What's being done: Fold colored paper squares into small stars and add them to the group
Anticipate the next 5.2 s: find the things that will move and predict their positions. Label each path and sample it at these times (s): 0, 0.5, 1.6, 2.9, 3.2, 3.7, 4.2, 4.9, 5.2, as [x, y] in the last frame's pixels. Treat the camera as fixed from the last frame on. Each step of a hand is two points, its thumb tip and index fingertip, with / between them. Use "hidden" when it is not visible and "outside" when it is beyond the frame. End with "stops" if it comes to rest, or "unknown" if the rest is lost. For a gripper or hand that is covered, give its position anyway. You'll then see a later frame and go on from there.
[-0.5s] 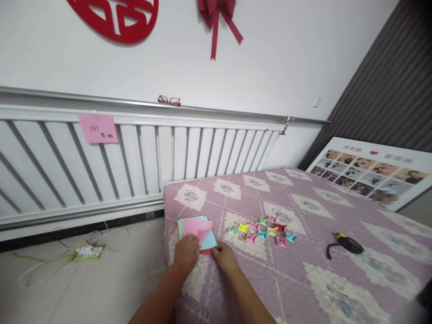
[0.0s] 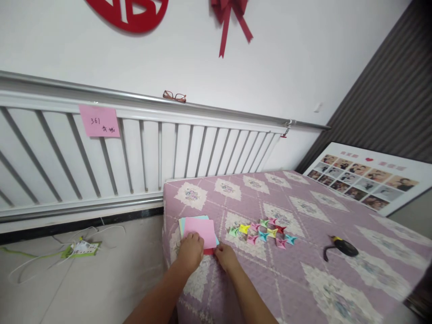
left hand: [201, 249]/[202, 242] [201, 244]/[201, 244] [199, 237]/[201, 236] outside outside outside outside outside outside

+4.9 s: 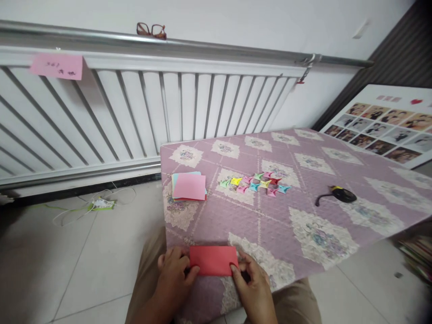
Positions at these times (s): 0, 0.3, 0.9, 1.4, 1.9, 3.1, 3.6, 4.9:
left hand: [194, 265]/[190, 272] [194, 264]/[188, 271] [194, 264]/[191, 263] [201, 271]/[211, 267] [201, 271]/[209, 267] [201, 270]/[210, 267] [201, 272]/[209, 266] [201, 274]/[210, 269]
right hand: [232, 264]/[237, 252] [231, 263]/[237, 252] [230, 262]/[235, 256] [231, 261]/[234, 257] [231, 261]/[234, 258] stops

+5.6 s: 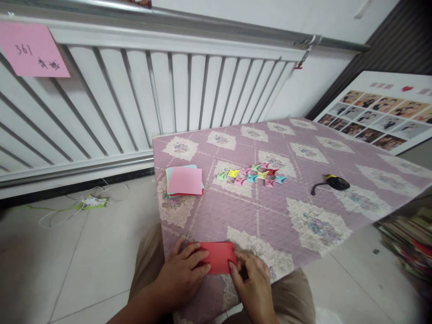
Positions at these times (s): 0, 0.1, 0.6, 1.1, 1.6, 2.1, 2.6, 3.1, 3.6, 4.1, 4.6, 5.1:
left hand: [203, 273]/[210, 268] [201, 272]/[210, 268] [199, 272]/[210, 267] [201, 272]/[210, 267] [200, 272]/[210, 267] [198, 277]/[213, 271] [195, 277]/[212, 272] [181, 273]/[194, 274] unknown
right hand: [231, 261]/[234, 254] [231, 261]/[234, 253] [233, 262]/[229, 258] [232, 260]/[229, 257] [234, 260]/[229, 257] [240, 261]/[235, 257] [214, 284]/[209, 270] [206, 276]/[205, 270] [238, 292]/[239, 274] [187, 274]/[186, 257] [196, 291]/[200, 251] [231, 268]/[228, 253]

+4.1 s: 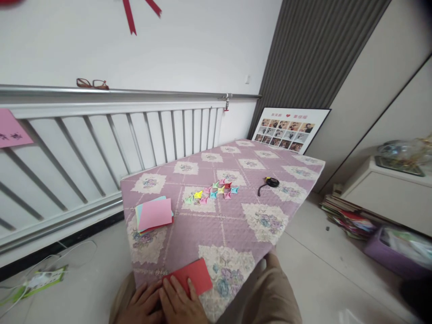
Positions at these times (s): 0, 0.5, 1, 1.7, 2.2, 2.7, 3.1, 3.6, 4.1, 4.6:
red paper square: [190, 278] [184, 280] [183, 280] [182, 278] [185, 280] [182, 279] [179, 277] [191, 294] [191, 286] [191, 280]
left hand: [159, 315]/[168, 304] [159, 314]/[170, 304] [155, 315]/[171, 304] [162, 306]/[169, 302] [160, 305]/[167, 304] [161, 301]/[166, 301] [166, 323]/[173, 313] [171, 309]/[181, 293] [177, 303]/[183, 302] [179, 292]/[178, 300]
right hand: [161, 307]/[158, 288] [174, 323]/[172, 277] [200, 280]/[196, 267] [184, 300]/[178, 295] [199, 312]/[193, 299] [180, 300]/[176, 295] [186, 297]/[182, 304] [207, 303]/[201, 308] [207, 297]/[199, 295] [202, 286]/[200, 289]

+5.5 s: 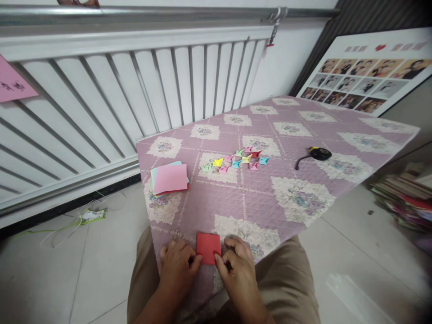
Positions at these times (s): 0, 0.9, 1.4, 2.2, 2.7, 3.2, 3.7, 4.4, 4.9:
red paper square: [208, 248] [208, 248] [209, 247] [208, 247] [208, 248] [207, 253] [201, 254] [194, 256] [192, 250]
left hand: [196, 254]/[194, 261] [197, 254]/[193, 261] [205, 261]/[208, 259] [194, 271]/[202, 266] [191, 268]/[197, 264] [182, 263]/[191, 260] [191, 278]/[197, 273] [173, 275]/[184, 270] [172, 264]/[173, 266]
right hand: [219, 253]/[223, 265] [218, 251]/[223, 265] [220, 251]/[221, 255] [215, 278]/[211, 264] [226, 276]/[216, 266] [215, 257]/[220, 243] [210, 267]/[203, 269] [199, 272]/[192, 271] [198, 266]/[197, 271]

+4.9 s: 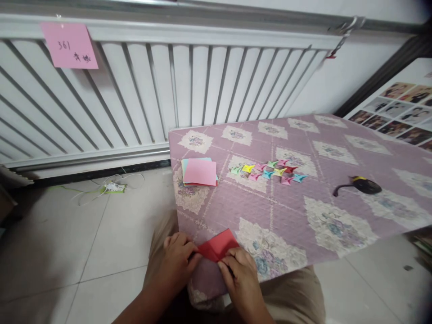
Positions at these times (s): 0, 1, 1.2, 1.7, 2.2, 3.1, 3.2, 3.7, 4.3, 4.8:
red paper square: [218, 246] [218, 245] [218, 245] [217, 245] [218, 245] [221, 248] [221, 247] [221, 249] [225, 247] [227, 246]
left hand: [197, 251]/[198, 254] [198, 247]/[192, 251] [198, 246]/[192, 251] [198, 247]/[192, 251] [199, 249]/[201, 246] [198, 260]/[207, 258] [195, 258]/[204, 257] [186, 257]/[197, 255] [210, 258]/[213, 260] [211, 252]/[212, 255]
right hand: [223, 261]/[220, 265] [220, 254]/[223, 265] [220, 254]/[223, 264] [219, 254]/[223, 265] [219, 255]/[224, 264] [217, 276]/[212, 264] [218, 277]/[214, 265] [228, 277]/[220, 268] [224, 269]/[224, 269] [220, 259]/[223, 261]

